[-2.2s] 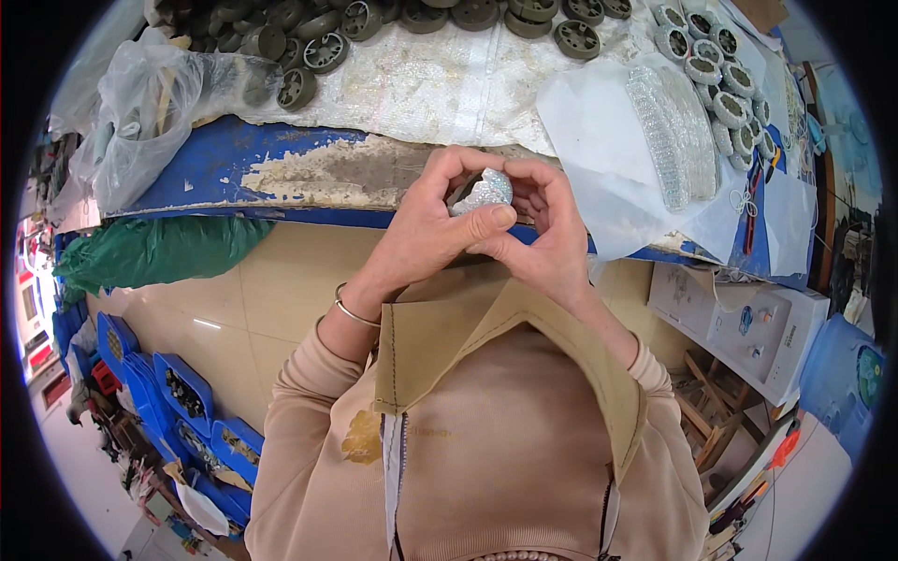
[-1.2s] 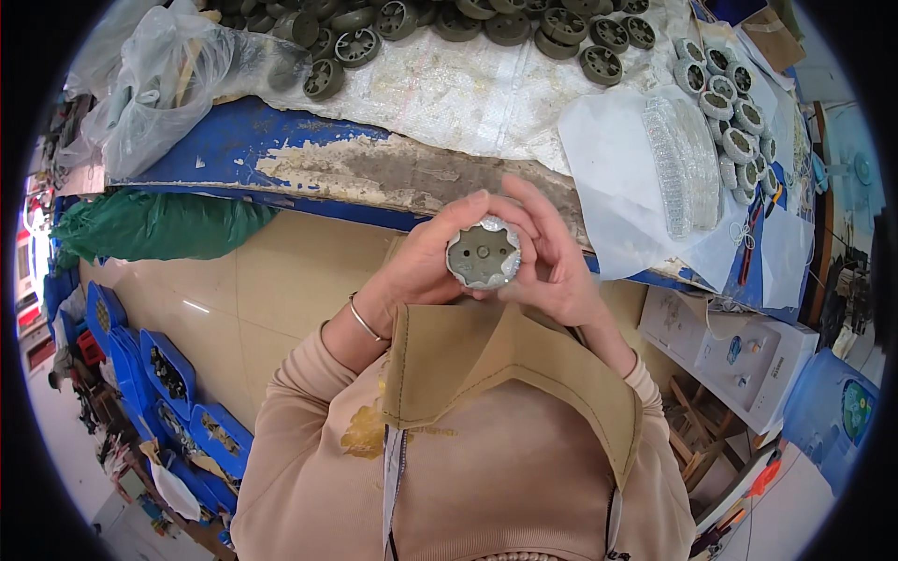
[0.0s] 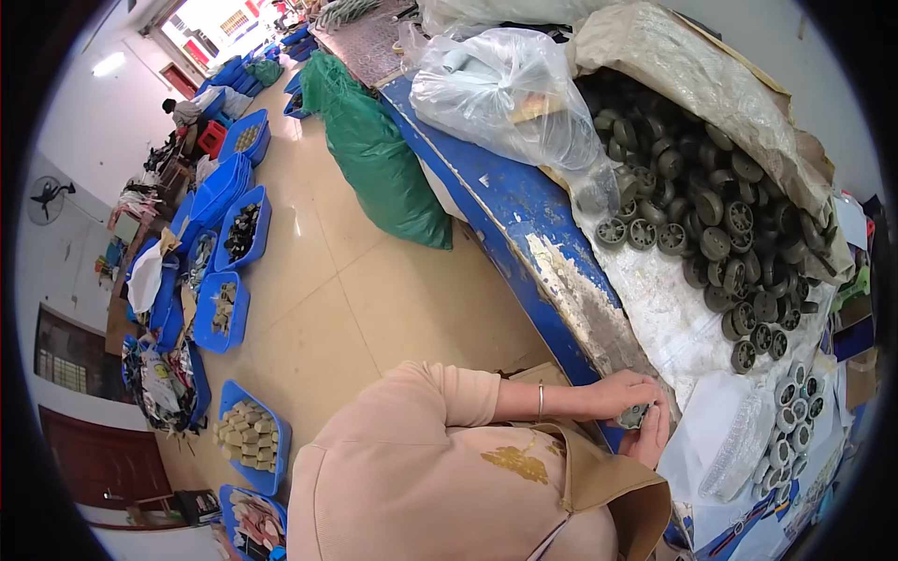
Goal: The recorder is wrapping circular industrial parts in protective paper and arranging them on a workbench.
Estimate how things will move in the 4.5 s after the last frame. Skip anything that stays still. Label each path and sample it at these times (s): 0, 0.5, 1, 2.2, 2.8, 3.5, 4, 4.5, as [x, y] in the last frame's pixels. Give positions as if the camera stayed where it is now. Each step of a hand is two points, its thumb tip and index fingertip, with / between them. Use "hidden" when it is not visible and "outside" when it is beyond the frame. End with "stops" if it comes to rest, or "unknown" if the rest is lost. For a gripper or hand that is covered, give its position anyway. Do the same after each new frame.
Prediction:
wheel wrapped in silver glitter strip: [634, 414] [637, 404] [630, 389] [631, 401] [627, 396] [628, 398] [680, 418] [802, 432]
left hand: [658, 391]/[658, 409] [657, 379]/[658, 401] [640, 356]/[648, 376] [635, 361]/[648, 383] [639, 362]/[647, 390] [647, 375]/[649, 395] [701, 375]/[703, 416] [697, 458]/[709, 449]
right hand: [656, 407]/[651, 382] [657, 407]/[654, 378] [638, 405]/[647, 373] [625, 397]/[641, 371] [644, 401]/[638, 373] [627, 415]/[655, 385] [652, 434]/[700, 406] [787, 440]/[817, 428]

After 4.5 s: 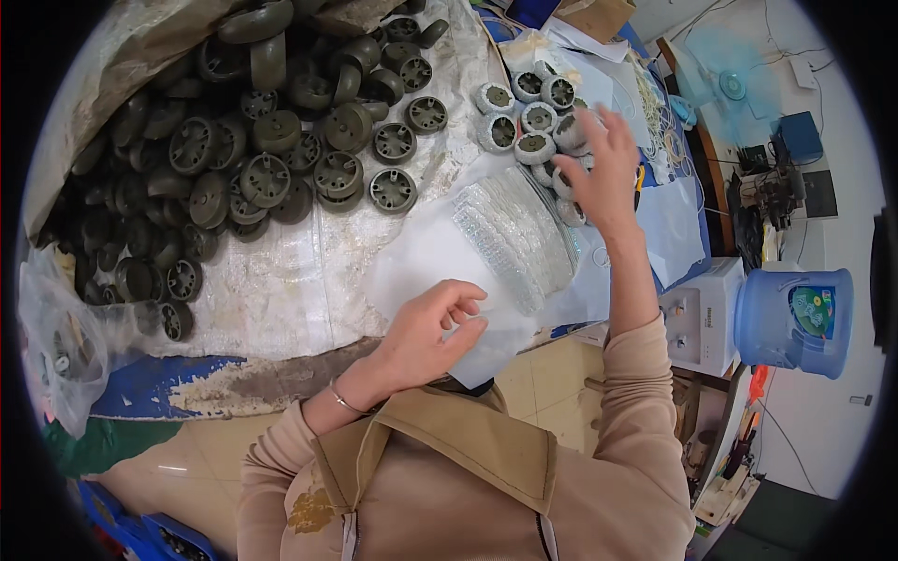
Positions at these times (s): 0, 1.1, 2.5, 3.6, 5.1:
wheel wrapped in silver glitter strip: [572, 130] [540, 115] stops
left hand: [477, 324]/[479, 296] [476, 326]/[479, 310] [489, 312]/[492, 299] [456, 353]/[457, 335] [473, 286]/[467, 268]
right hand: [563, 155]/[588, 109] [557, 202]/[558, 189] [528, 157]/[531, 135] [510, 257]/[512, 248] [513, 246]/[512, 244]

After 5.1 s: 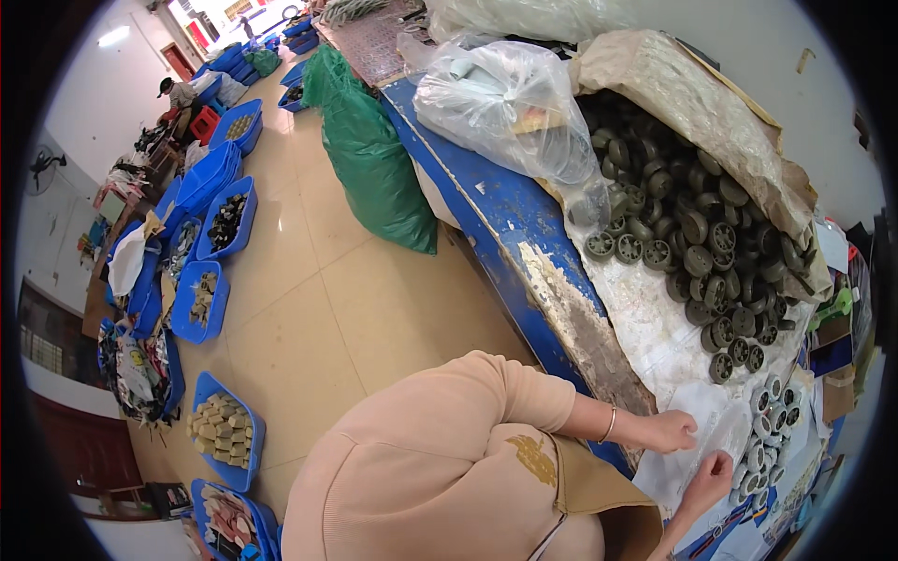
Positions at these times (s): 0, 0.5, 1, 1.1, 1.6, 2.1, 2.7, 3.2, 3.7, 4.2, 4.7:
olive green plastic wheel: [721, 367] [721, 367] [721, 367] [721, 367] [720, 371] [685, 370] [663, 397] [662, 398] [664, 397] [661, 396] [651, 403]
silver glitter wrapping strip: [706, 438] [664, 388] [688, 428] [679, 441] [678, 431] [670, 437] [648, 437] [643, 432] [645, 434] [639, 437] [649, 441]
left hand: [683, 448]/[684, 440] [677, 383]/[687, 377] [668, 397]/[677, 384] [701, 381]/[717, 365] [711, 370]/[729, 367] [686, 366]/[693, 346] [672, 369]/[675, 379] [669, 378]/[671, 386] [660, 418]/[673, 387] [653, 416]/[670, 383] [635, 435]/[675, 375]
right hand: [713, 455]/[712, 454] [684, 427]/[683, 419] [703, 424]/[696, 420] [703, 425]/[698, 420] [696, 423]/[693, 418] [687, 427]/[686, 424] [663, 429]/[659, 433] [657, 421]/[653, 427] [658, 421]/[652, 428] [655, 418]/[650, 421] [665, 415]/[653, 413]

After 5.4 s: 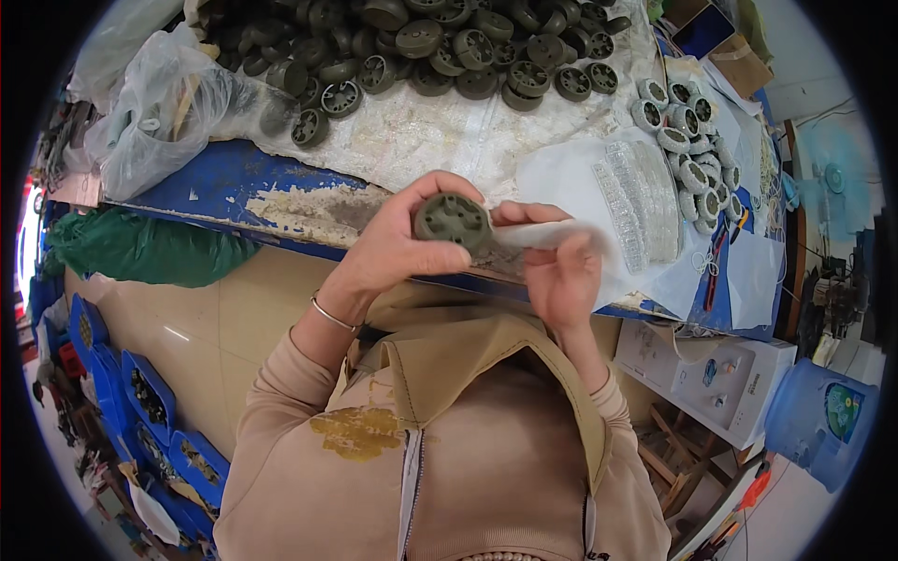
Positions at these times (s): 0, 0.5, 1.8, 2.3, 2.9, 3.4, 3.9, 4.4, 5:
olive green plastic wheel: [450, 227] [454, 228] [469, 250] [470, 245] [474, 244] [488, 251] [491, 251] [491, 244] [496, 232]
silver glitter wrapping strip: [540, 236] [524, 252] [529, 264] [513, 265] [511, 255] [516, 252] [483, 275] [484, 269] [490, 257]
left hand: [467, 263]/[473, 201] [486, 253]/[469, 196] [487, 301]/[476, 174] [489, 284]/[459, 168] [499, 287]/[465, 169] [503, 283]/[486, 168] [503, 287]/[496, 193] [505, 277]/[466, 181] [516, 264]/[465, 169]
right hand: [553, 243]/[517, 200] [573, 258]/[520, 230] [551, 265]/[515, 240] [528, 277]/[510, 253] [521, 278]/[516, 250] [528, 275]/[524, 250] [520, 268]/[517, 243] [520, 262]/[521, 249] [525, 255]/[525, 237]

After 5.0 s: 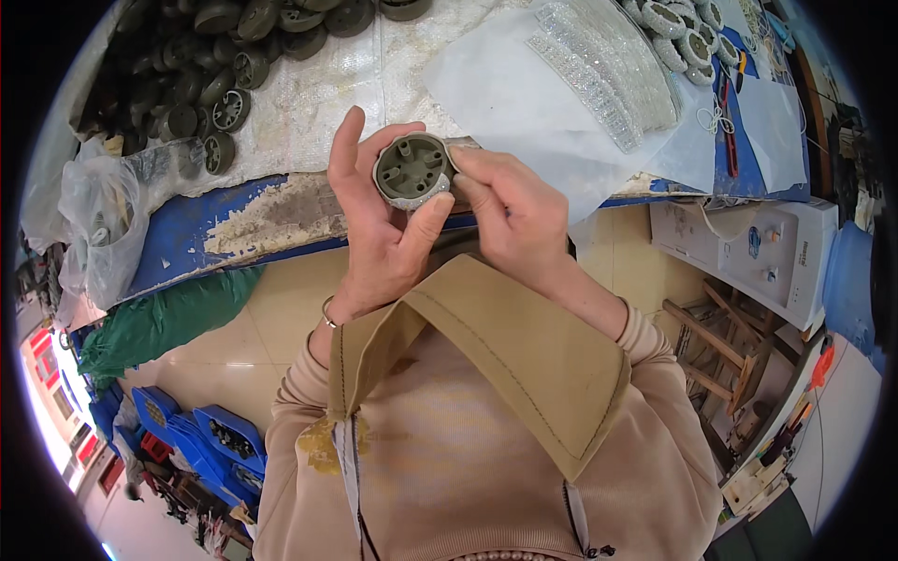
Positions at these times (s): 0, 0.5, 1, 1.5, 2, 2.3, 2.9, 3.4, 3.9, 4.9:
olive green plastic wheel: [413, 170] [417, 160] [406, 150] [430, 161] [431, 176] [419, 204] [434, 225] [421, 203] [423, 189] [428, 191]
silver glitter wrapping strip: [421, 199] [424, 189] [413, 178] [440, 174] [432, 215] [433, 237] [443, 253] [430, 171] [398, 193] [412, 211]
left hand: [451, 198]/[348, 117] [456, 192]/[349, 119] [444, 171]/[342, 101] [421, 181]/[364, 73] [351, 131]/[422, 105] [368, 141]/[452, 163] [421, 160]/[475, 189] [405, 147]/[450, 175] [372, 143]/[419, 139] [382, 148]/[441, 141]
right hand: [470, 177]/[459, 158] [468, 159]/[465, 148] [457, 182]/[455, 140] [453, 198]/[445, 117] [437, 227]/[429, 130] [446, 256]/[413, 153] [451, 193]/[404, 181] [450, 186]/[414, 144] [426, 212]/[407, 144] [421, 167]/[408, 129]

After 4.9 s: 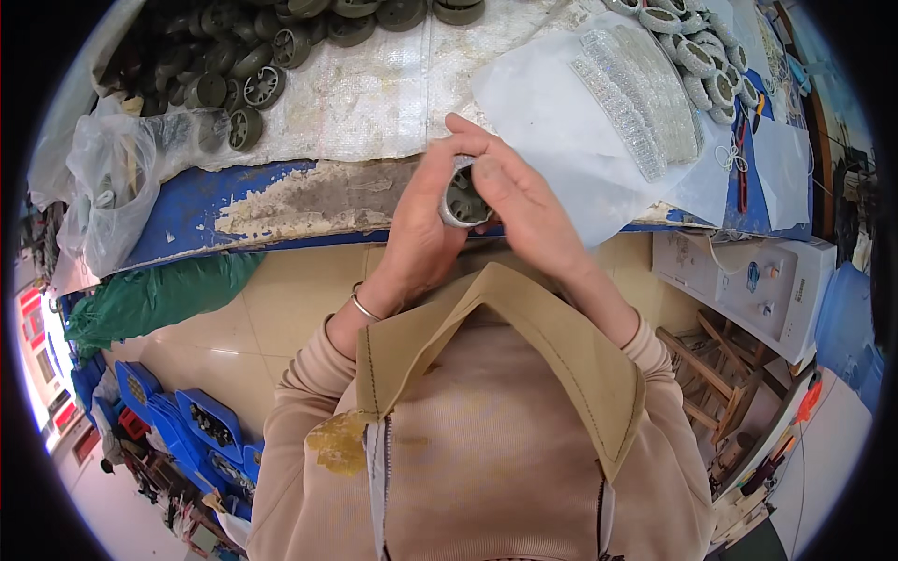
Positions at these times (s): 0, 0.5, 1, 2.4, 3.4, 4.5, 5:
olive green plastic wheel: [467, 195] [454, 185] [468, 190] [484, 173] [460, 163] [445, 198] [445, 206]
silver glitter wrapping strip: [449, 213] [425, 192] [441, 188] [488, 161] [460, 163] [451, 184] [453, 189]
left hand: [427, 146]/[483, 148] [415, 117]/[489, 154] [420, 125]/[490, 147] [507, 185]/[488, 129] [434, 148]/[468, 134] [414, 141]/[473, 152] [426, 188]/[451, 157]
right hand: [467, 171]/[453, 131] [471, 246]/[459, 143] [464, 238]/[464, 144] [503, 209]/[506, 145] [509, 200]/[506, 143] [490, 178]/[484, 150] [476, 204]/[474, 188]

